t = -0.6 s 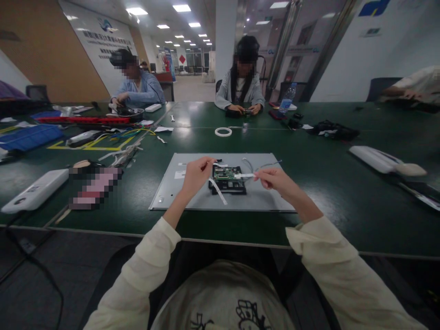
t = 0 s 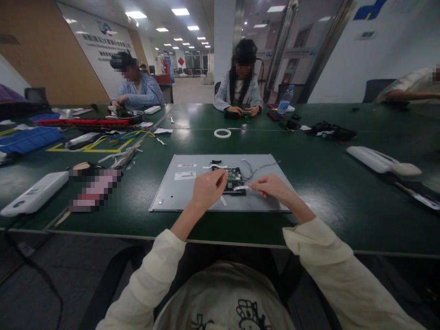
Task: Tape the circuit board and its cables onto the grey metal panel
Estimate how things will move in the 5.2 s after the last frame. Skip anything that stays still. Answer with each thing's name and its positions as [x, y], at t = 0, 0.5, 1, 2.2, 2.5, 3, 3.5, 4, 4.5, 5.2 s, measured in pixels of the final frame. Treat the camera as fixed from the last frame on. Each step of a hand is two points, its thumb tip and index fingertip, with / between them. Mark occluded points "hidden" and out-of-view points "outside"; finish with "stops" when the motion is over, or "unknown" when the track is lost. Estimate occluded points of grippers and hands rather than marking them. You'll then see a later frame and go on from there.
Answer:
curved white tape strip: [223, 200] [212, 183] [213, 184] stops
left hand: [226, 176]/[227, 176] [227, 197]/[232, 187] [230, 199]/[235, 185] [240, 202]/[245, 193] stops
right hand: [247, 184]/[255, 193] [250, 179]/[254, 188] [246, 185]/[253, 193] [246, 186]/[253, 191] [246, 186]/[254, 191] [251, 181]/[252, 195] [255, 182]/[258, 193] [255, 187]/[258, 190] [250, 188]/[257, 190] [257, 186]/[265, 187]

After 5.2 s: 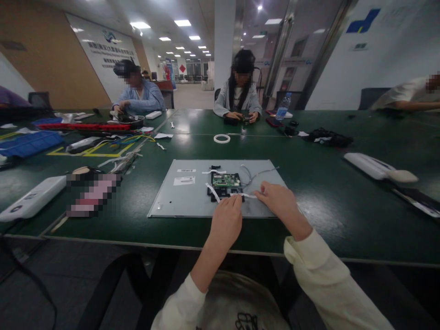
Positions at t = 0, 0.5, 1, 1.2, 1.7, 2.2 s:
grey metal panel: [223, 189] [223, 189] [223, 189] [224, 186] [255, 176] [284, 181]
green circuit board in black frame with cables: [225, 183] [225, 183] [225, 183] [226, 179] [248, 167] [273, 169]
curved white tape strip: [214, 192] [214, 192] [214, 192] [208, 185] [233, 175] [255, 172]
wavy white tape strip: [214, 171] [214, 171] [214, 171] [214, 168] [240, 157] hidden
left hand: [237, 209]/[243, 198] [238, 209]/[243, 196] [232, 203]/[235, 191] [231, 205]/[235, 191] [230, 208]/[233, 196] [231, 209]/[235, 198]
right hand: [256, 192]/[263, 193] [255, 191]/[254, 187] [238, 218]/[229, 197] [238, 212]/[230, 194] [248, 191]/[248, 178] [264, 186]/[268, 176]

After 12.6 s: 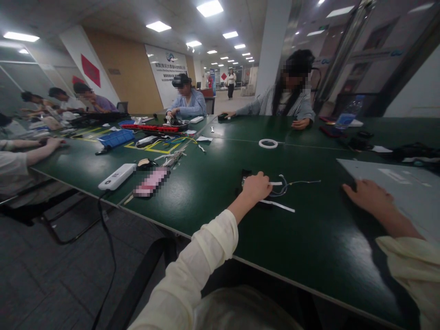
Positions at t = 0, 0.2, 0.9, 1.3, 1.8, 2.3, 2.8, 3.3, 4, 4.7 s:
grey metal panel: [402, 202] [403, 202] [388, 204] [355, 203] [345, 213] [344, 218] [330, 211] [288, 208] [294, 209] [280, 204]
green circuit board in black frame with cables: [254, 186] [255, 186] [255, 184] [262, 181] [269, 186] [269, 188] [278, 188] [265, 191] [260, 192] [260, 192]
straight white tape strip: [278, 205] [279, 206] [282, 202] [292, 185] [294, 192] [294, 196] [305, 200] [288, 207] [282, 206] [282, 206]
wavy white tape strip: hidden hidden [337, 161] [338, 161] [340, 161] [342, 161] [327, 167] [308, 159] [368, 167] [352, 160]
left hand: [273, 185]/[266, 185] [273, 185]/[267, 185] [272, 181]/[268, 182] [270, 171]/[266, 172] [270, 172]/[266, 171] [271, 176]/[266, 174] [282, 175]/[276, 174] [274, 186]/[271, 185] [221, 165]/[223, 170] [216, 172]/[215, 174]

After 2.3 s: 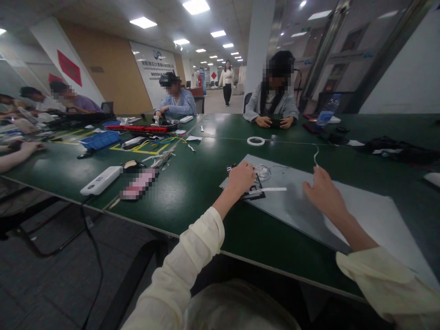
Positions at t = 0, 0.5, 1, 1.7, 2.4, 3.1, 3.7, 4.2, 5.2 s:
grey metal panel: [313, 206] [305, 201] [269, 201] [274, 202] [262, 198] [252, 198] stops
green circuit board in black frame with cables: [247, 183] [254, 182] [246, 187] [240, 187] [240, 187] [236, 188] [251, 190] [257, 192] [258, 190]
straight white tape strip: [271, 190] [279, 193] [268, 200] [262, 200] [262, 200] [257, 198] [273, 203] [281, 207] hidden
wavy white tape strip: [316, 155] [305, 161] [288, 154] [339, 159] [326, 154] [317, 156] [314, 156] [300, 154] [272, 168]
left hand: [254, 172]/[250, 171] [264, 170]/[259, 170] [258, 182]/[255, 181] [208, 164]/[210, 168] [204, 171]/[202, 173] [222, 172]/[219, 174] [236, 173]/[234, 172] [243, 174]/[241, 175] [273, 212]/[278, 204]
right hand: [306, 182]/[312, 168] [297, 185]/[304, 175] [276, 181]/[280, 166] [321, 180]/[327, 175] [308, 175]/[314, 167] [299, 179]/[306, 168] [299, 180]/[304, 169] [292, 182]/[296, 167] [281, 201]/[279, 178]

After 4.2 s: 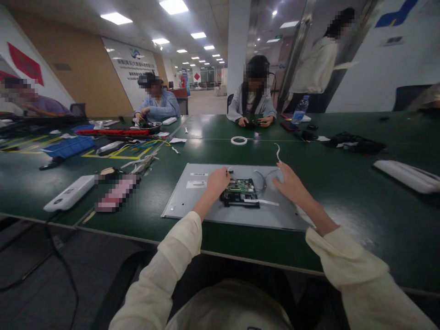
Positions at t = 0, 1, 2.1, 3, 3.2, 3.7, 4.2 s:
wavy white tape strip: [278, 151] [254, 166] [273, 165] [268, 166] stops
left hand: [227, 173]/[226, 175] [256, 208]/[261, 200] [255, 213]/[262, 203] [253, 211]/[261, 203] [255, 209]/[260, 203] [263, 209]/[259, 200] [263, 210]/[262, 197]
right hand: [272, 178]/[275, 164] [263, 196]/[260, 175] [278, 197]/[281, 180] [275, 200]/[274, 181] [272, 201]/[269, 182] stops

